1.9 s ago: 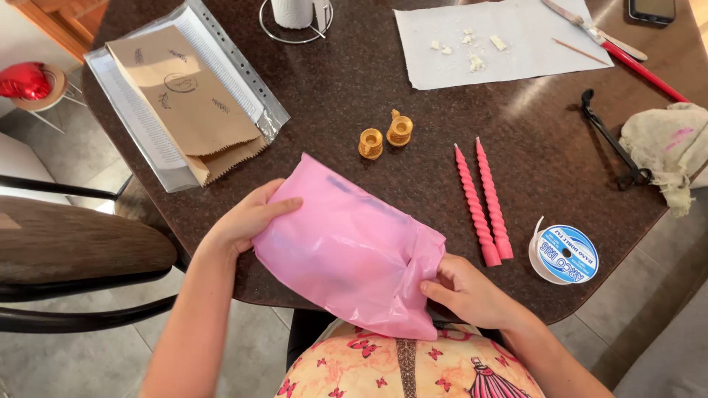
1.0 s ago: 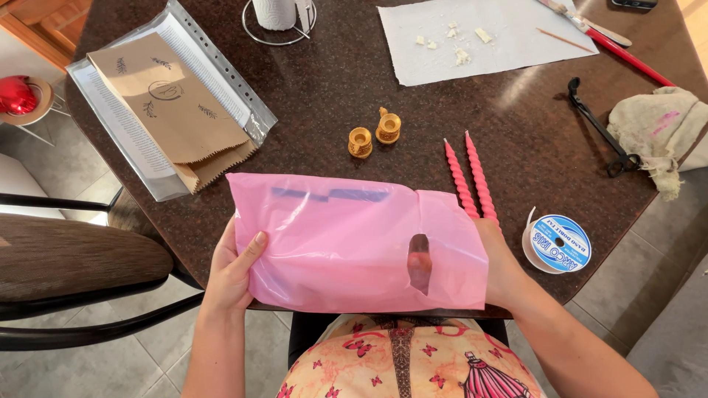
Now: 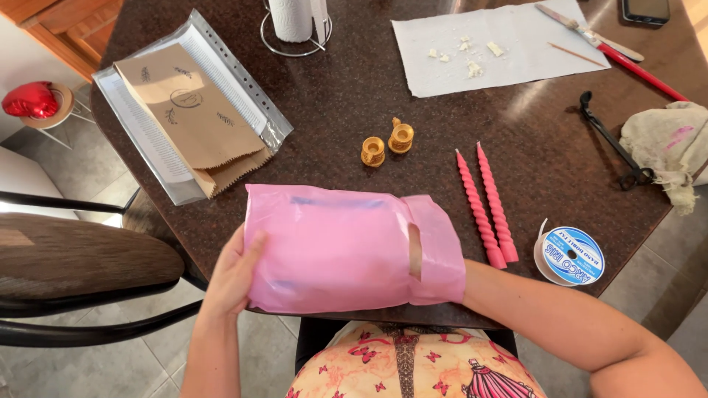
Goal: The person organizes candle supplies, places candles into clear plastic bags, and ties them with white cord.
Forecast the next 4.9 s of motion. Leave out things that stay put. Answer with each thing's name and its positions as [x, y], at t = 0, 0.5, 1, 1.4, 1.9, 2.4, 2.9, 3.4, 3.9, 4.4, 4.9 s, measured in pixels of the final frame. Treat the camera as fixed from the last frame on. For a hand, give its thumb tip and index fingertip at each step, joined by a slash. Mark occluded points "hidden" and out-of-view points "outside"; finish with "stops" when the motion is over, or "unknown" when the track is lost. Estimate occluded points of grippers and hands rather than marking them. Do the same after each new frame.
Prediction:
pink plastic bag: [348, 250] [277, 242] [283, 244] [275, 239] [275, 239] [275, 239] [275, 239] [275, 239] [264, 242] [259, 244] [281, 242]
stack of clear packets with blue strips: hidden [394, 240] [395, 243] [403, 241] [404, 236] [400, 235] [400, 239] [401, 236] [380, 222] [393, 242] [399, 223]
left hand: [262, 232]/[265, 216] [189, 221]/[195, 228] [218, 226]/[216, 218] [280, 235]/[279, 227] [372, 235]/[378, 225] [366, 230]/[376, 221] [386, 287]/[377, 232] [373, 252]/[374, 227] [343, 244]/[339, 230] [330, 237]/[316, 214] [265, 244]/[234, 218]
right hand: [377, 245]/[370, 218] [380, 245]/[376, 223] [405, 266]/[386, 224] [436, 248]/[434, 246] [447, 212]/[449, 186] [409, 270]/[404, 245] [448, 238]/[444, 222] [433, 253]/[445, 258] [398, 213]/[398, 211] [431, 243]/[436, 234] [368, 271]/[362, 246]

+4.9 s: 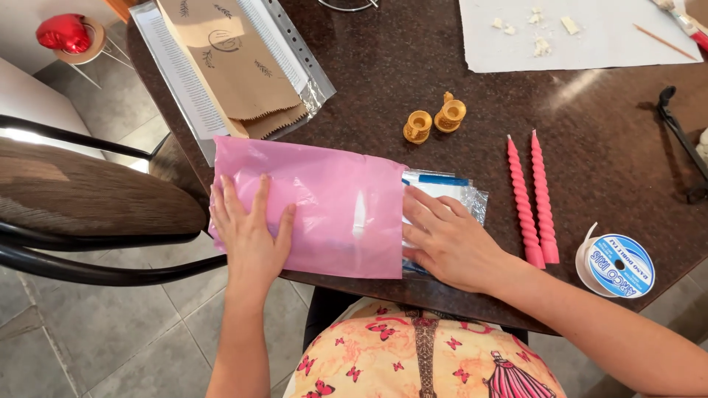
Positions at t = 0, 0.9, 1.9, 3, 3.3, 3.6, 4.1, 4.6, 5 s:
pink plastic bag: [310, 208] [316, 211] [357, 223] [352, 221] [349, 218] [347, 215] [341, 214] [345, 214] [347, 217]
stack of clear packets with blue strips: [437, 205] [439, 220] [443, 210] [458, 243] [451, 248] [427, 261] [458, 246] stops
narrow pack of clear bags: hidden hidden hidden hidden hidden hidden [451, 238] [675, 174] [652, 195]
left hand: [294, 208]/[264, 177] [251, 193]/[222, 175] [319, 228]/[308, 210] [380, 260]/[366, 247] [415, 257]/[396, 259] [398, 247]/[382, 258] [382, 235]/[375, 252] [395, 239]/[382, 254] [401, 253]/[392, 259]
right hand: [397, 250]/[395, 224] [446, 248]/[487, 190] [427, 253]/[426, 212] [463, 251]/[457, 253] [433, 256]/[423, 245] [423, 260]/[426, 245] [473, 221]/[463, 223] outside outside

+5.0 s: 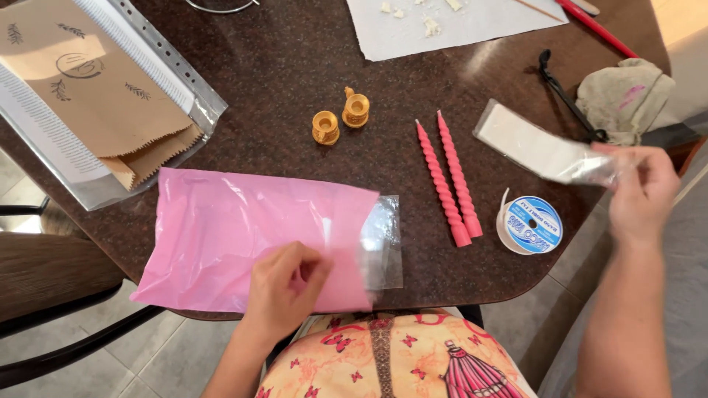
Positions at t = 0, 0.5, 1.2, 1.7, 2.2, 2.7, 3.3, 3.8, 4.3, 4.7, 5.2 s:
pink plastic bag: [260, 238] [275, 241] [254, 239] [252, 234] [64, 111] [129, 146] stops
stack of clear packets with blue strips: [383, 241] [380, 240] [366, 240] hidden hidden hidden hidden hidden hidden hidden hidden
narrow pack of clear bags: [548, 149] [548, 160] [548, 160] [548, 160] [548, 160] [534, 155] [419, 141] [386, 138] [381, 150] [385, 155] [384, 161]
left hand: [326, 261]/[319, 270] [157, 236]/[164, 223] [174, 309]/[173, 288] [302, 259]/[289, 245] [127, 175]/[83, 142] [95, 170]/[24, 148] [430, 157]/[445, 165] [389, 169]/[400, 185] [385, 167]/[402, 167] [386, 173]/[398, 180] [393, 184]/[404, 191]
right hand: [623, 152]/[618, 161] [396, 273]/[378, 233] [380, 223]/[362, 203] [331, 244]/[355, 259] [376, 282]/[353, 245] [526, 174]/[548, 145] [435, 53]/[441, 23] [446, 35]/outside [462, 85]/[485, 85] [506, 61]/[484, 97] [454, 139]/[454, 114]

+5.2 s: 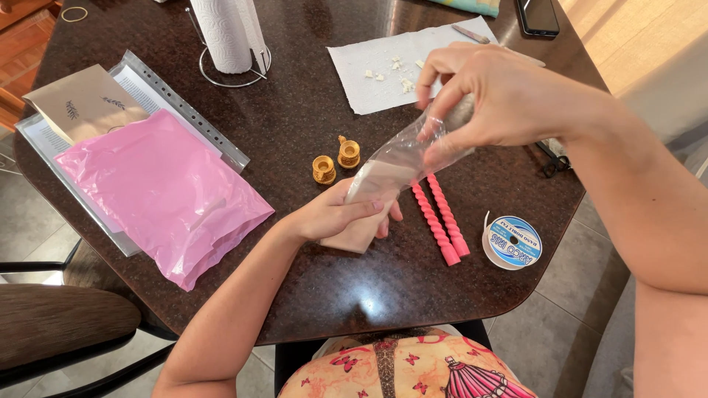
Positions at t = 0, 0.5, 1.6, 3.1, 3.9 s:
narrow pack of clear bags: [376, 186] [386, 180] [351, 153] [369, 176] [372, 176]
clear plastic sleeve: [437, 127] [472, 52] [386, 233] stops
left hand: [386, 206]/[397, 213] [388, 211]/[401, 220] [363, 184]/[381, 185] [380, 199]/[389, 209] [376, 199]/[388, 199]
right hand: [428, 164]/[426, 146] [534, 33]/[524, 44] [403, 244]/[399, 226] [414, 102]/[408, 83] [406, 140]/[409, 131]

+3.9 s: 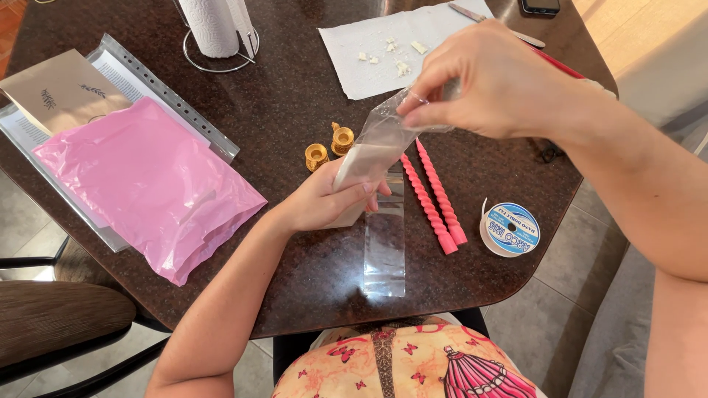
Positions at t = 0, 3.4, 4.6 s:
narrow pack of clear bags: [367, 164] [256, 108] [333, 150]
left hand: [372, 187]/[384, 187] [293, 121]/[302, 94] [344, 174]/[354, 165]

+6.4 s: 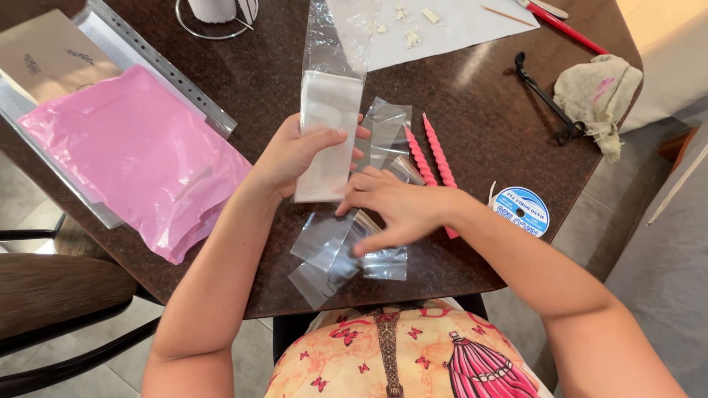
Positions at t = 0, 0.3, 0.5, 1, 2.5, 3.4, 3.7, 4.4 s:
narrow pack of clear bags: [331, 111] [318, 104] [304, 100] [347, 115] [383, 189] [240, 180] [202, 160] [192, 165]
clear plastic sleeve: [348, 249] [369, 233] [428, 188] [494, 84] [421, 203] [289, 236] hidden hidden
left hand: [347, 135]/[359, 122] [337, 128]/[346, 115] [328, 122]/[339, 103] [357, 148]/[368, 145] [359, 136]/[378, 145] [193, 83]/[235, 77] outside/[27, 12] [37, 61]/outside
right hand: [353, 250]/[348, 218] [376, 234]/[388, 229] [457, 171]/[463, 179] [494, 51]/outside [411, 196]/[401, 156] [265, 178]/[273, 169] [167, 102]/[176, 96] [266, 240]/[241, 178]

